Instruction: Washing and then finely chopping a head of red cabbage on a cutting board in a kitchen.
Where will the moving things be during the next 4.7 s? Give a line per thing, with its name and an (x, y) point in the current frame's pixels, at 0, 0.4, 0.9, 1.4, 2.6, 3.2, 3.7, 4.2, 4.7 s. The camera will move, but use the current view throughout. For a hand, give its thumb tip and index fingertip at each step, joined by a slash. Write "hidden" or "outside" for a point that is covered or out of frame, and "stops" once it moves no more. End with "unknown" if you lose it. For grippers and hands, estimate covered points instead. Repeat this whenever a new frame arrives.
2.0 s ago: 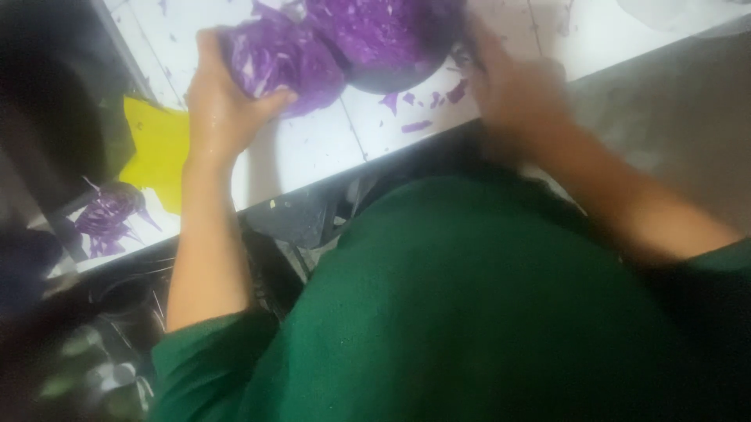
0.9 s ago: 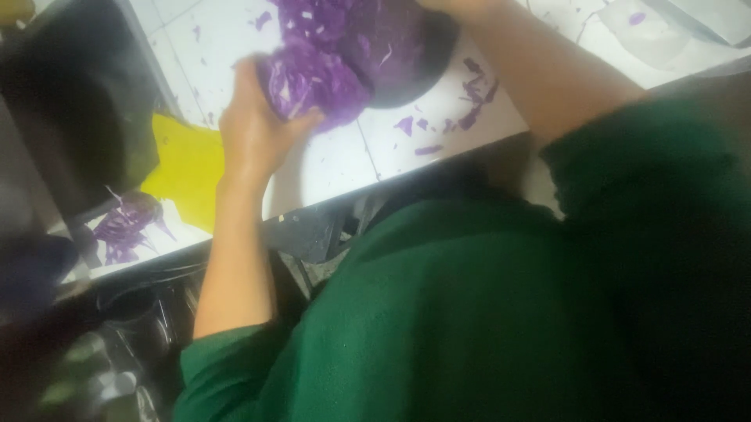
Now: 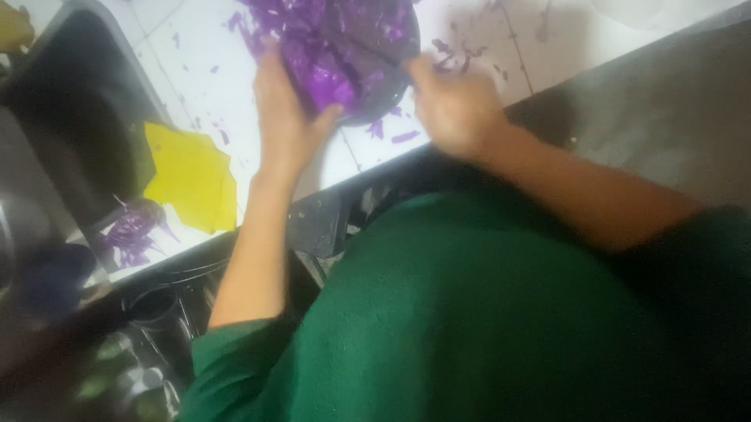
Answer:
red cabbage chunk: (317, 73) (328, 82) (326, 80) (327, 75) (336, 82) stops
dark-handled kitchen knife: (381, 55) (362, 81) (363, 74) (360, 73) (370, 50) (364, 50) (363, 45) (366, 52) (366, 41)
left hand: (336, 106)/(266, 40) (352, 122)/(303, 43) (356, 121)/(304, 35) (357, 120)/(300, 38) (343, 129)/(308, 32) (352, 130)/(313, 34) (353, 126)/(316, 33) stops
right hand: (420, 91)/(422, 67) (386, 112)/(368, 80) (391, 115)/(366, 82) (391, 113)/(391, 114) (387, 98)/(369, 53) (386, 104)/(370, 55) (376, 98)/(364, 56) (377, 100)/(368, 55) (384, 97)/(369, 48)

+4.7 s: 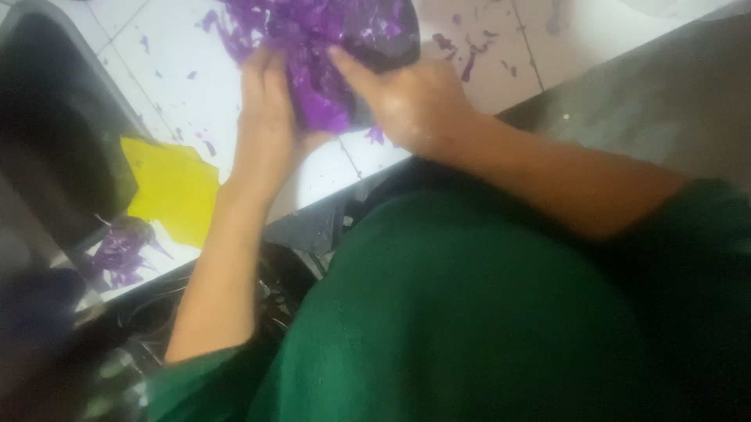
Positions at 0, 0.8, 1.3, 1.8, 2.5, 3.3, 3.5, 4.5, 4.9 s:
dark-handled kitchen knife: (343, 48) (358, 61) (345, 51) (348, 61) (310, 26) (343, 65) (318, 37) (355, 69) (346, 63)
right hand: (367, 104)/(347, 55) (378, 105)/(357, 67) (362, 106)/(348, 52) (389, 128)/(371, 73) (340, 73)/(315, 32) (362, 102)/(341, 65) (359, 73)/(332, 44) (392, 118)/(367, 75) (367, 102)/(345, 66)

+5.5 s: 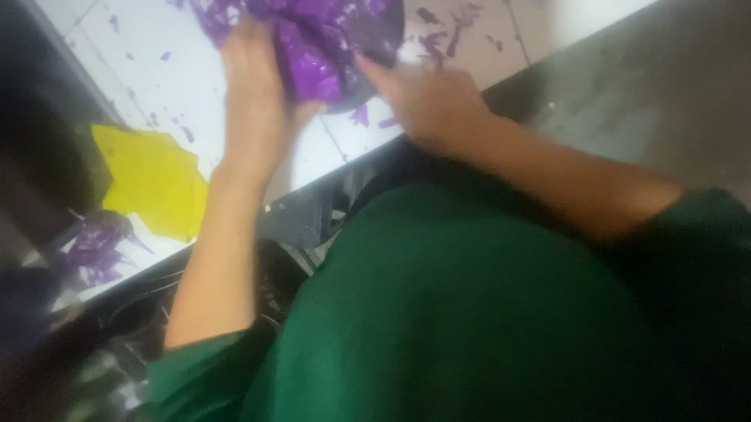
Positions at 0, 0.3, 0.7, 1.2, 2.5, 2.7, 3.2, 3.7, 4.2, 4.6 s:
red cabbage chunk: (309, 64) (306, 67) (304, 68) (293, 81) (284, 93) (283, 95) (281, 88) (278, 83) (273, 83) (279, 91)
dark-handled kitchen knife: (350, 49) (341, 71) (315, 35) (351, 94) (350, 76) (346, 79) (335, 67) (332, 64) (332, 65) (331, 74)
left hand: (319, 107)/(266, 27) (317, 109)/(266, 28) (319, 109)/(263, 30) (336, 125)/(251, 39) (295, 113)/(245, 68) (294, 111)/(250, 65) (294, 104)/(242, 56) (293, 99)/(239, 51) stops
right hand: (386, 101)/(367, 64) (374, 113)/(357, 80) (343, 72)/(324, 36) (409, 117)/(392, 94) (384, 116)/(357, 81) (374, 115)/(345, 76) (364, 106)/(339, 65) (368, 110)/(342, 72) (365, 111)/(341, 68) (356, 105)/(323, 68)

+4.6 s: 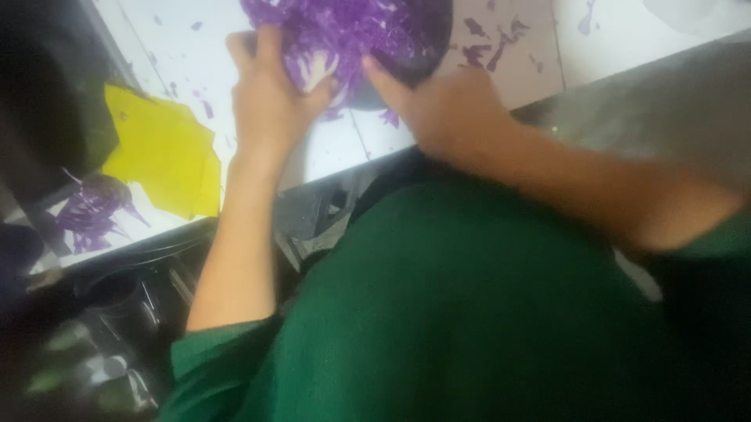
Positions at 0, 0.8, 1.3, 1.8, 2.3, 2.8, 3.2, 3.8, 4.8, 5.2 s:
red cabbage chunk: (318, 68) (315, 62) (317, 68) (317, 65) (316, 67) (314, 65) (311, 66) (310, 64) (318, 57) (336, 81)
dark-handled kitchen knife: (374, 57) (372, 45) (373, 44) (373, 42) (370, 27) (346, 26) (325, 21) (344, 35) (394, 48) (397, 73)
left hand: (330, 79)/(281, 21) (330, 78)/(279, 23) (333, 76)/(286, 34) (334, 76)/(284, 31) (333, 80)/(279, 35) (333, 80)/(286, 37) (334, 81)/(286, 37) (333, 77)/(282, 33) (354, 93)/(281, 24) (355, 106)/(308, 41)
right hand: (395, 93)/(368, 51) (404, 88)/(381, 45) (396, 84)/(371, 41) (394, 90)/(369, 45) (397, 82)/(372, 31) (358, 81)/(338, 24) (339, 71)/(319, 26) (358, 82)/(334, 36) (434, 112)/(421, 59) (425, 115)/(396, 80)

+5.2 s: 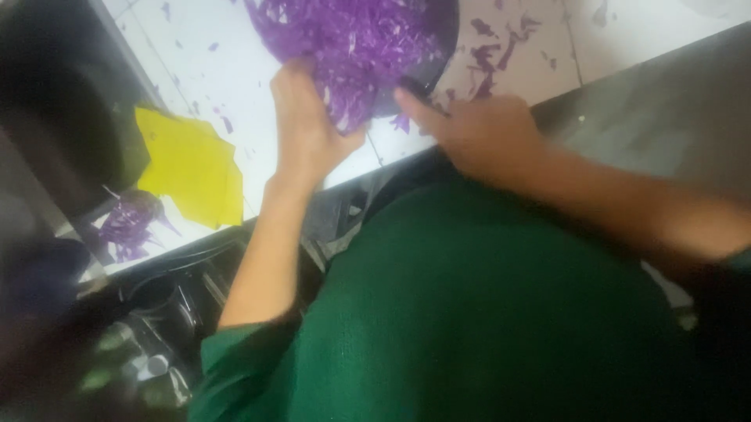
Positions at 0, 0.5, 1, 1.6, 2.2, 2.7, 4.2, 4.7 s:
red cabbage chunk: (344, 94) (343, 92) (350, 95) (341, 88) (339, 76) (334, 76) (319, 85) (333, 83)
dark-handled kitchen knife: (402, 83) (379, 57) (396, 89) (383, 58) (389, 74) (386, 67) (377, 48) (376, 66)
left hand: (363, 116)/(315, 58) (362, 114)/(321, 60) (366, 115)/(322, 63) (362, 115)/(314, 57) (362, 102)/(296, 35) (357, 93)/(304, 39) (349, 111)/(285, 46) (354, 106)/(290, 41)
right hand: (432, 123)/(402, 90) (418, 112)/(382, 61) (429, 115)/(392, 80) (416, 110)/(388, 66) (425, 127)/(398, 77) (421, 113)/(391, 68) (425, 111)/(410, 58) (402, 105)/(378, 70)

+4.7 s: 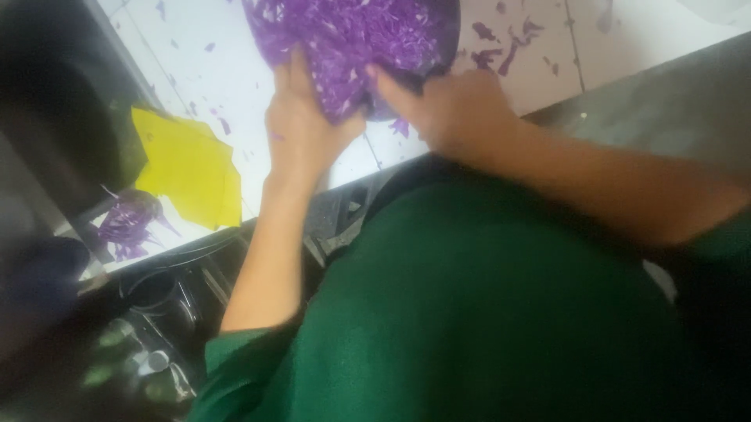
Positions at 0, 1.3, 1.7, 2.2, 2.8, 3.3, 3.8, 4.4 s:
dark-handled kitchen knife: (381, 68) (388, 58) (381, 69) (388, 82) (399, 48) (389, 113) (377, 89) (399, 38)
pile of shredded red cabbage: (358, 27) (358, 27) (358, 27) (358, 27) (339, 20) (359, 33) (359, 33) (349, 14)
left hand: (358, 108)/(293, 42) (364, 111)/(297, 50) (362, 109)/(304, 45) (360, 106)/(310, 47) (349, 115)/(292, 51) (358, 111)/(301, 49) (359, 104)/(306, 51) (353, 113)/(294, 48)
right hand: (407, 108)/(383, 73) (430, 124)/(393, 63) (414, 116)/(385, 68) (421, 130)/(394, 79) (431, 80)/(405, 37) (421, 149)/(390, 113) (400, 121)/(376, 88) (431, 73)/(409, 30)

